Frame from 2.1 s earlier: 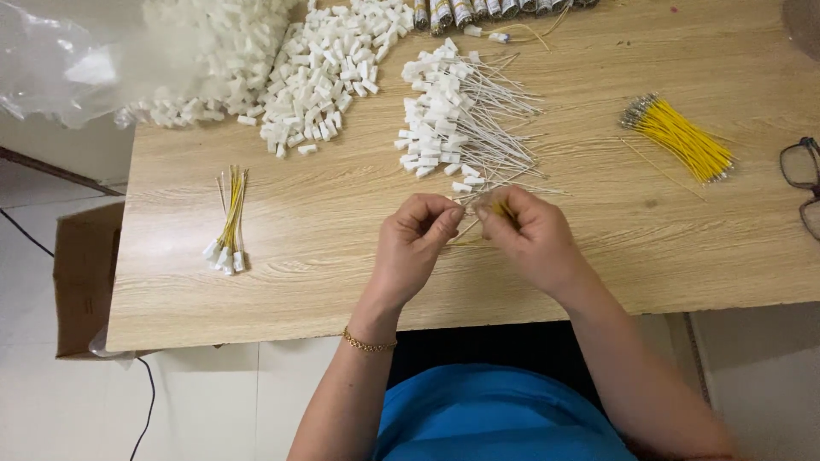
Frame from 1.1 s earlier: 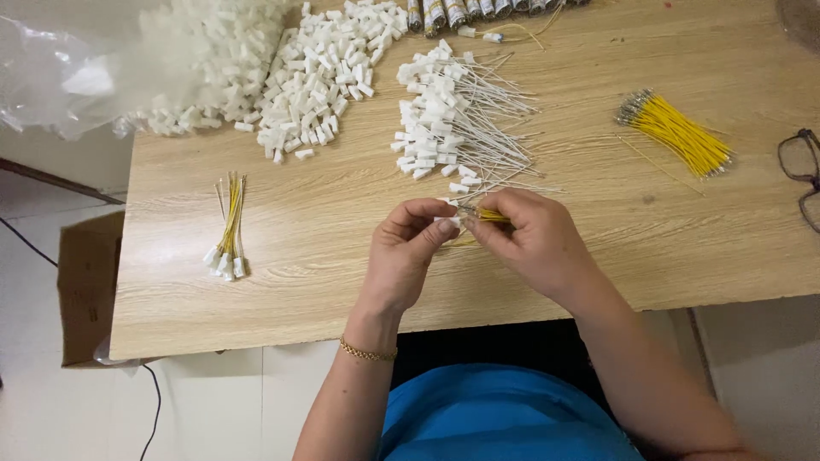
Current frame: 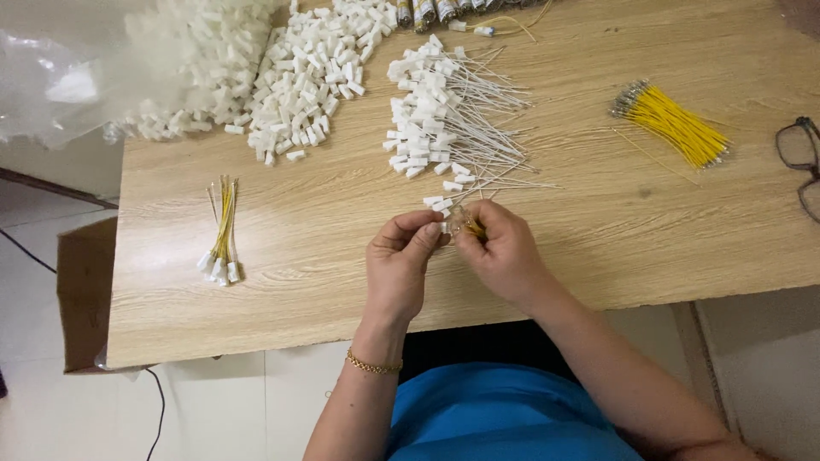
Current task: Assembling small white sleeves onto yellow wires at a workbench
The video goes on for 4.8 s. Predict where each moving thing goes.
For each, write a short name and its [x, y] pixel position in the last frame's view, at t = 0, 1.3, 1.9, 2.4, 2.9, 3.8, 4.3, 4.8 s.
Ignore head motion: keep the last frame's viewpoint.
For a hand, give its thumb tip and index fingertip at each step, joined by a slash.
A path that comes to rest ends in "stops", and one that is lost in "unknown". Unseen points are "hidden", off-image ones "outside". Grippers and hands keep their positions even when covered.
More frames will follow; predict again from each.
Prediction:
small bunch of yellow wires: [474, 227] [471, 227] [467, 212] [472, 204] [465, 198] [538, 160] [524, 163] [523, 165]
white sleeve with wire lead: [445, 228] [446, 231] [445, 214] [440, 208] [433, 206] hidden hidden hidden
left hand: [435, 226]/[433, 215] [439, 230]/[435, 222] [439, 214]/[435, 206] [429, 212]/[435, 200] [428, 212]/[429, 201] [470, 183]/[467, 169] [463, 181]/[466, 170] [468, 173]/[472, 159]
right hand: [459, 227]/[459, 225] [458, 230]/[460, 229] [456, 214]/[458, 212] [459, 209]/[461, 202] [452, 200]/[454, 204] [527, 160]/[529, 163] [512, 166]/[511, 174] [509, 170]/[511, 173]

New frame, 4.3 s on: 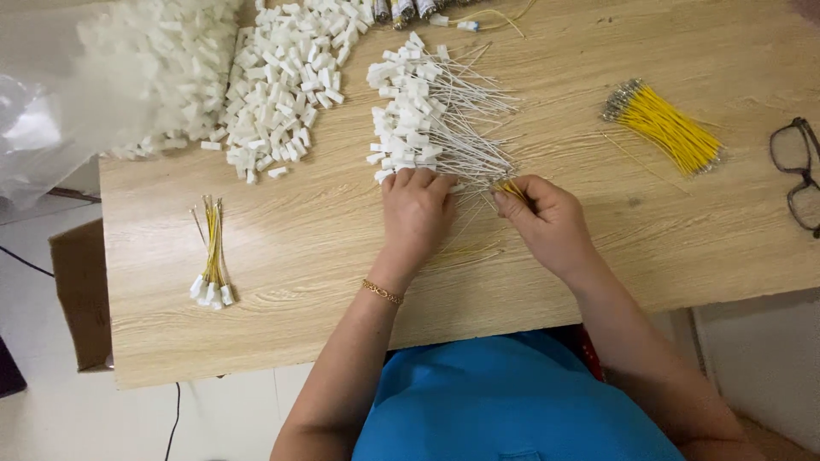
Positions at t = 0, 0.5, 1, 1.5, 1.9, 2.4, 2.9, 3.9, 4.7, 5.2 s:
small bunch of yellow wires: [510, 188] [509, 192] [468, 196] [473, 205] [465, 213] [467, 217] [460, 223] [504, 196] [493, 192] [486, 204]
white sleeve with wire lead: hidden [456, 182] [440, 198] [433, 205] [422, 215] [419, 219] [427, 225] hidden hidden hidden
white sleeve with wire lead: hidden hidden hidden hidden hidden hidden hidden [429, 203] [438, 200] [447, 205]
left hand: [451, 194]/[453, 184] [455, 190]/[458, 177] [436, 204]/[437, 190] [428, 210]/[431, 205] [415, 216]/[412, 198] [410, 218]/[407, 198] [422, 224]/[417, 210] [430, 257]/[428, 247] [440, 208]/[431, 198] [447, 211]/[449, 200]
right hand: [498, 192]/[497, 199] [495, 198]/[497, 199] [459, 201]/[457, 205] [450, 217]/[456, 214] [451, 218]/[451, 216] [446, 222]/[449, 217] [442, 228]/[446, 224] [493, 205]/[489, 203] [486, 201]/[486, 206] [464, 212]/[468, 207]

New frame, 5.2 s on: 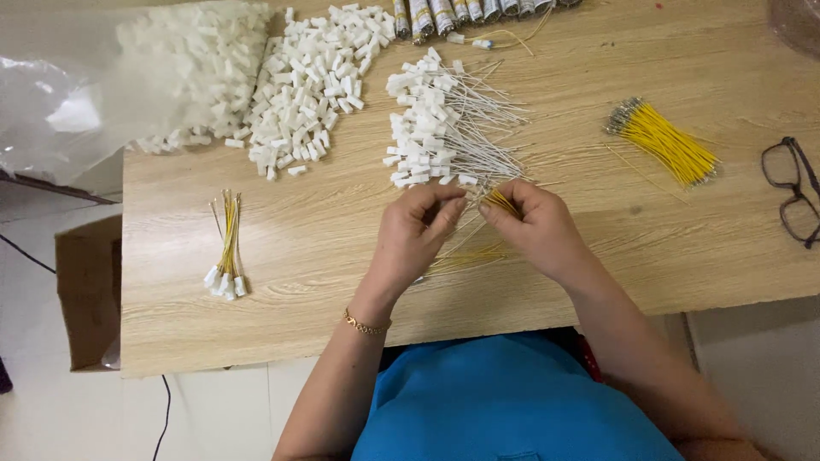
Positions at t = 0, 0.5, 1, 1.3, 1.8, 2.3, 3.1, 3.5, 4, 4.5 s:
small bunch of yellow wires: [500, 201] [498, 207] [496, 210] [501, 207] [487, 216] [487, 214] [556, 171] [527, 188] [488, 201] [480, 203]
white sleeve with wire lead: [465, 199] [462, 208] [459, 212] [448, 212] [452, 219] [451, 220] [428, 250] hidden hidden hidden
white sleeve with wire lead: hidden hidden hidden hidden hidden hidden [432, 215] [434, 209] [438, 199] [453, 212]
left hand: [463, 206]/[466, 196] [459, 210]/[463, 206] [454, 211]/[458, 209] [440, 206]/[448, 200] [443, 209]/[450, 208] [444, 213]/[448, 210] [427, 253]/[426, 248] [437, 221]/[437, 208] [439, 208]/[440, 191] [451, 218]/[452, 212]
right hand: [479, 208]/[482, 204] [475, 218]/[477, 210] [470, 222]/[471, 213] [478, 214]/[480, 209] [470, 224]/[468, 214] [476, 220]/[472, 212] [547, 175]/[537, 175] [516, 188]/[516, 191] [475, 209]/[477, 206] [471, 207]/[472, 213]

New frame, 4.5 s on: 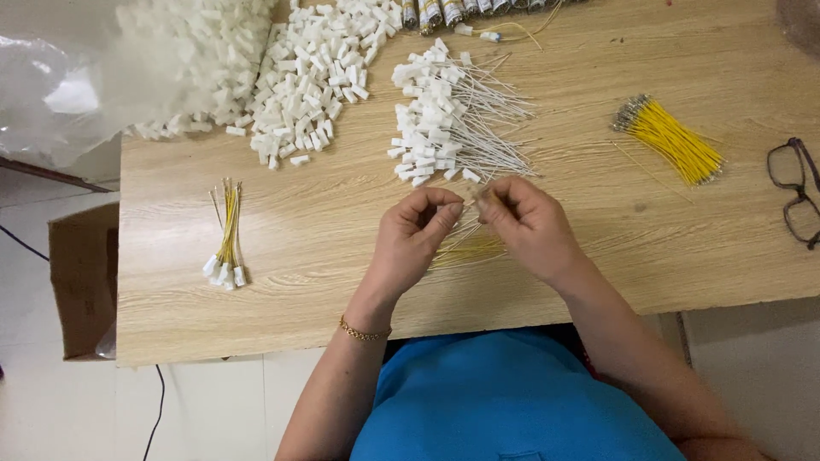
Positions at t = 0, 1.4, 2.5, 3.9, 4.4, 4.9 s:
small bunch of yellow wires: [489, 195] [485, 211] [487, 216] [503, 201] [498, 206] [492, 209]
white sleeve with wire lead: [461, 204] [452, 212] [442, 237] hidden hidden hidden
white sleeve with wire lead: hidden hidden [449, 213] [462, 200] [446, 210] [444, 212]
left hand: [459, 210]/[460, 204] [440, 206]/[448, 199] [443, 239]/[442, 232] [461, 206]/[461, 190] [438, 208]/[440, 197] [432, 205]/[441, 203]
right hand: [480, 199]/[480, 204] [473, 218]/[478, 216] [474, 220]/[473, 220] [480, 206]/[483, 203] [473, 206]/[472, 199] [472, 211]/[468, 207]

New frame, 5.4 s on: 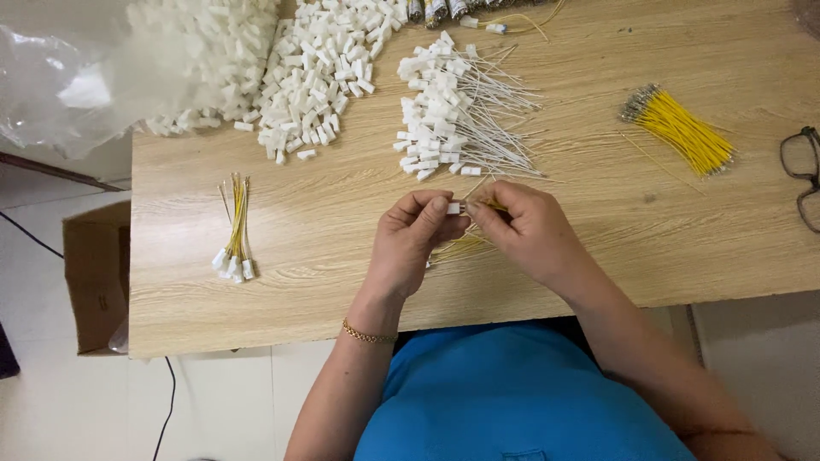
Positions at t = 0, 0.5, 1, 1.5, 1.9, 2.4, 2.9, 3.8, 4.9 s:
small bunch of yellow wires: [495, 206] [483, 218] [470, 234] [542, 173] [530, 177] [531, 183] [491, 201] [520, 203] [481, 225]
white sleeve with wire lead: [454, 209] [452, 219] [448, 235] hidden hidden hidden hidden hidden hidden
white sleeve with wire lead: [470, 170] [470, 170] [470, 170] [470, 170] [470, 170] [483, 171] [472, 197] [474, 202] [452, 228]
left hand: [440, 202]/[448, 198] [441, 212]/[446, 208] [442, 231]/[444, 228] [433, 226]/[433, 223] [457, 197]/[450, 188] [477, 179]/[477, 169] [466, 204]/[469, 194] [456, 207]/[461, 195] [445, 232]/[449, 219]
right hand: [472, 207]/[470, 207] [471, 221]/[471, 220] [464, 236]/[466, 235] [551, 164]/[538, 158] [528, 180]/[524, 182] [529, 190]/[529, 187] [485, 206]/[480, 201] [494, 204]/[498, 200] [474, 231]/[475, 235]

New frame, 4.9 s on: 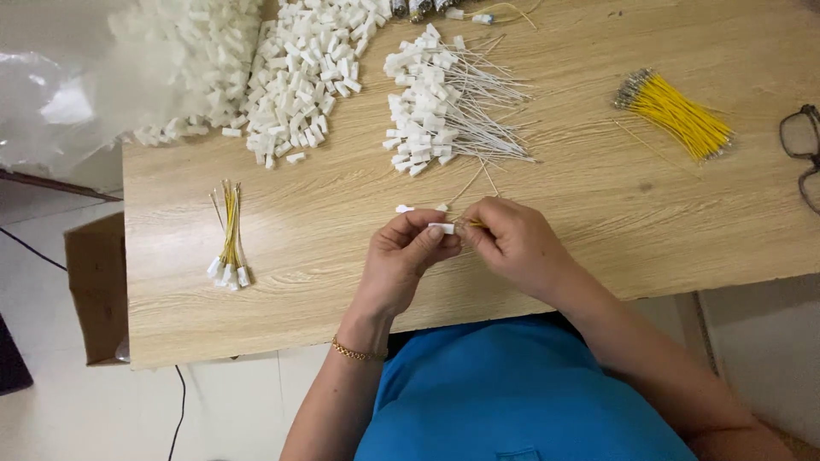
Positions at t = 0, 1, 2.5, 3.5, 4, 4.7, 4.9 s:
small bunch of yellow wires: [474, 223] [450, 195] [459, 190] [472, 200] [461, 198] hidden hidden
left hand: [439, 231]/[442, 217] [419, 237]/[422, 211] [429, 196]/[431, 184] [426, 192]/[434, 195] [426, 197]/[431, 198] [429, 203]/[425, 203] [419, 192]/[419, 188]
right hand: [467, 229]/[469, 233] [453, 205]/[450, 195] [443, 196]/[445, 196] [454, 210]/[460, 205] [453, 205]/[455, 202] [465, 192]/[460, 195] [527, 135]/[517, 138]

